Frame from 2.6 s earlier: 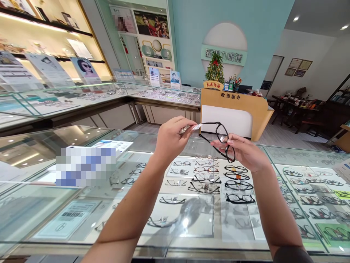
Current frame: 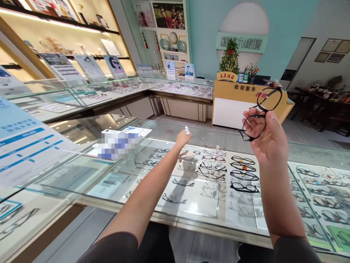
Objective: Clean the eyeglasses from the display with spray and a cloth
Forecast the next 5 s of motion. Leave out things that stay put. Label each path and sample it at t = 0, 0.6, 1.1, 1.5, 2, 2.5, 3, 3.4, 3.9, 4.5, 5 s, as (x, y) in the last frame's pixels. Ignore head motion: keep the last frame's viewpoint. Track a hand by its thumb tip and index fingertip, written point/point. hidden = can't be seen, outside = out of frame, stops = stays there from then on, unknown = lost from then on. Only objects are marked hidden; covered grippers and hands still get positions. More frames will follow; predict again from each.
black-framed eyeglasses: (262, 113) (235, 124) (217, 131) (216, 134) (217, 135) (223, 129) (226, 127) (227, 127) (225, 127) (225, 127) (229, 125)
small white spray bottle: (187, 134) (202, 127) (202, 126) (207, 127) (209, 128) (209, 128) (209, 129) (191, 119) (182, 136) stops
left hand: (194, 133)/(191, 131) (197, 106)/(204, 137) (205, 114)/(206, 136) (214, 122)/(206, 137) (215, 123)/(206, 137) (221, 129)/(206, 141) (214, 122)/(205, 138) (195, 123)/(193, 122) (182, 141)/(184, 137) (183, 139)/(183, 134) (189, 149)/(188, 146)
right hand: (267, 110)/(260, 119) (234, 120)/(239, 128) (214, 128)/(221, 135) (213, 131)/(220, 138) (211, 133)/(220, 139) (221, 125)/(227, 132) (223, 123)/(229, 131) (224, 123)/(231, 130) (223, 123)/(230, 130) (223, 123)/(230, 131) (226, 121)/(233, 128)

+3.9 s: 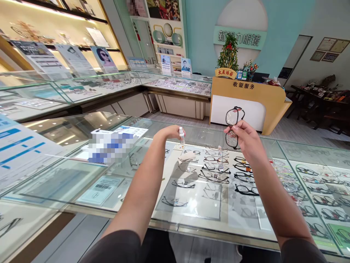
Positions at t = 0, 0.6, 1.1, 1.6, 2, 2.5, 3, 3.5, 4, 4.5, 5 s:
black-framed eyeglasses: (232, 127) (232, 127) (236, 125) (235, 140) (239, 143) (238, 149) (232, 151) stops
beige cleaning cloth: (187, 157) (187, 157) (187, 157) (187, 158) (210, 143) (226, 154) (228, 160) (229, 164) (225, 166) (232, 166) (230, 168)
left hand: (182, 140)/(183, 136) (182, 139)/(183, 133) (190, 149)/(189, 146) (189, 157)/(184, 153) (206, 133)/(201, 136) (224, 150)/(215, 151) (232, 158)/(223, 151) (237, 169)/(230, 163) (233, 162)/(229, 159) (236, 170)/(233, 163) (234, 168)/(231, 162)
right hand: (230, 124)/(237, 131) (230, 124)/(237, 131) (233, 121)/(239, 129) (231, 136)/(238, 142) (239, 141)/(241, 145) (238, 146)/(238, 150) (233, 150)/(233, 154) (233, 151)/(233, 155) (228, 154)/(229, 155) (235, 151)/(235, 155) (236, 153)/(234, 154)

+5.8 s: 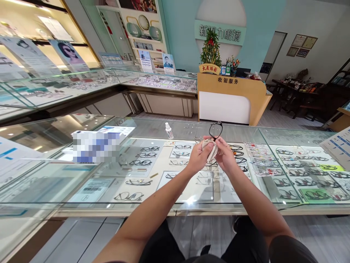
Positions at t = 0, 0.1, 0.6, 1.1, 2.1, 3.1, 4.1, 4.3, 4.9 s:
black-framed eyeglasses: (215, 139) (216, 138) (215, 139) (218, 136) (209, 145) (208, 146) (207, 145) (207, 146) (217, 137)
beige cleaning cloth: (211, 150) (211, 148) (210, 149) (208, 143) (201, 138) (203, 142) (201, 142) (200, 140) (205, 141)
left hand: (213, 141)/(212, 149) (212, 141)/(209, 153) (217, 145)/(215, 150) (209, 137)/(212, 146) (202, 132)/(205, 142) (210, 143)/(207, 141) (208, 137)/(204, 142) (201, 131)/(203, 141) (202, 132)/(206, 140)
right hand: (215, 139)/(213, 141) (215, 139)/(215, 140) (215, 139)/(213, 142) (219, 136)/(219, 138) (208, 144)/(211, 149) (207, 147)/(208, 149) (207, 145)/(206, 150) (207, 145)/(207, 150) (220, 134)/(218, 138)

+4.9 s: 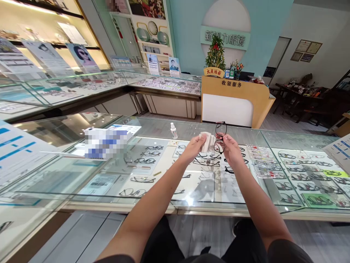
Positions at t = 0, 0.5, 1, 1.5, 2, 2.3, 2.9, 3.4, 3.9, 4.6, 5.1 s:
black-framed eyeglasses: (220, 137) (217, 139) (217, 139) (220, 138) (218, 139) (220, 137) (225, 135) (229, 122) (234, 113) (219, 110) (221, 109)
beige cleaning cloth: (208, 142) (213, 148) (212, 147) (215, 147) (213, 150) (213, 146) hidden hidden hidden hidden hidden
left hand: (206, 133)/(209, 141) (223, 152)/(218, 148) (216, 139)/(214, 151) (221, 147)/(219, 142) (220, 143)/(217, 146) (214, 138)/(215, 143) (190, 144)/(185, 140) (225, 130)/(220, 104) (226, 118)/(215, 99) (212, 115)/(197, 104) (214, 116)/(198, 106)
right hand: (223, 135)/(221, 139) (219, 137)/(218, 141) (217, 138)/(218, 143) (221, 137)/(222, 140) (218, 138)/(219, 141) (220, 136)/(220, 137) (227, 133)/(227, 138) (229, 119)/(231, 124) (248, 113)/(238, 113) (228, 123)/(236, 108) (233, 119)/(238, 108)

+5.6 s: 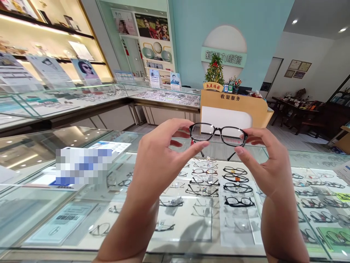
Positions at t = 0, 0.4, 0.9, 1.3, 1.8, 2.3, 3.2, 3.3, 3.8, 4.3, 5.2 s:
black-framed eyeglasses: (218, 133) (221, 133) (224, 130) (229, 125) (229, 123) (224, 122) (223, 122) (221, 122) (222, 126) (223, 128) (228, 128)
left hand: (210, 143)/(195, 128) (209, 143)/(198, 127) (207, 139)/(202, 126) (213, 134)/(206, 117) (212, 132)/(205, 111) (214, 132)/(200, 106) (215, 134)/(194, 107) (215, 133)/(196, 106) (217, 139)/(192, 112) (218, 140)/(193, 112) (222, 141)/(202, 113)
right hand: (234, 146)/(239, 133) (238, 145)/(242, 133) (242, 142)/(245, 129) (244, 137)/(247, 123) (246, 135)/(250, 119) (239, 136)/(249, 116) (238, 136)/(247, 116) (238, 137)/(249, 116) (250, 128)/(246, 120) (254, 127)/(248, 123) (257, 128)/(250, 128)

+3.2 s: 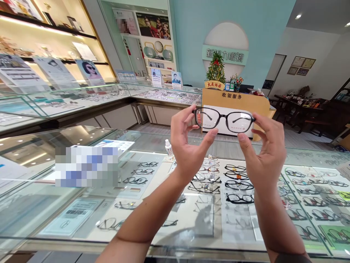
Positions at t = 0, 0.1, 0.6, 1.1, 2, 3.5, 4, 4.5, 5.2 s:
black-framed eyeglasses: (224, 120) (223, 120) (223, 124) (225, 125) (229, 126) (223, 127) (224, 128) (223, 142) (218, 145)
left hand: (217, 132)/(196, 105) (216, 131)/(198, 105) (219, 137)/(194, 110) (219, 138)/(195, 110) (223, 138)/(203, 111) (215, 131)/(203, 120) (220, 135)/(198, 124) (219, 128)/(225, 132) (221, 128)/(220, 137)
right hand: (240, 134)/(248, 114) (239, 135)/(250, 114) (251, 126)/(247, 118) (255, 124)/(249, 121) (258, 126)/(251, 126) (242, 133)/(243, 122) (226, 136)/(225, 130) (229, 144)/(220, 130) (233, 142)/(227, 143)

